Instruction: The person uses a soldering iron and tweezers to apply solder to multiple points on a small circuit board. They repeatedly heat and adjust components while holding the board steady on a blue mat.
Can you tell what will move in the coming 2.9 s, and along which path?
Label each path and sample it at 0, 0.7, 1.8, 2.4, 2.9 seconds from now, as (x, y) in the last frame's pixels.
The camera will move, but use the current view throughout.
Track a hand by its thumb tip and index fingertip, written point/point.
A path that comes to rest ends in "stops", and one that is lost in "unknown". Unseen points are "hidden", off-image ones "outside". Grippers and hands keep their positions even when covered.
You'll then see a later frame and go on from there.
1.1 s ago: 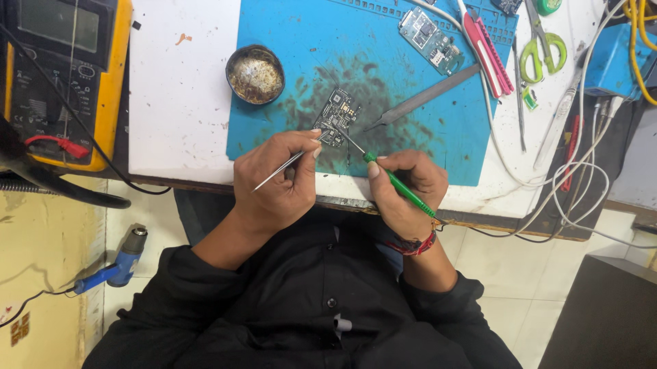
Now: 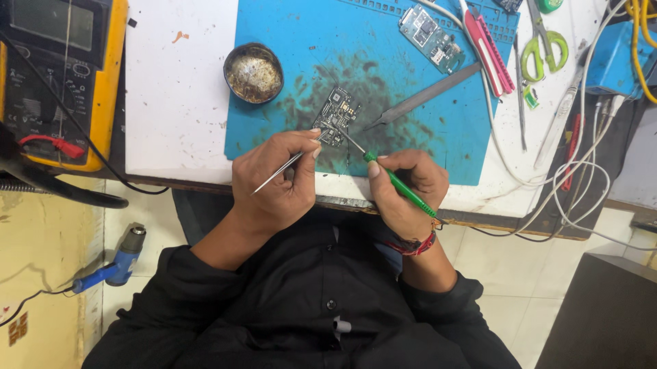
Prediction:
green soldering iron: (388, 175) (389, 175) (369, 123) (395, 173) (382, 189)
metal tweezers: (287, 164) (289, 165) (270, 157) (285, 160) (288, 163)
left hand: (315, 147)/(306, 146) (317, 148)/(309, 147) (307, 142)/(296, 137) (314, 144)/(306, 143) (316, 146)/(308, 146)
right hand: (375, 164)/(384, 163) (377, 164)/(385, 163) (343, 148)/(363, 96) (383, 162)/(388, 138) (370, 175)/(382, 176)

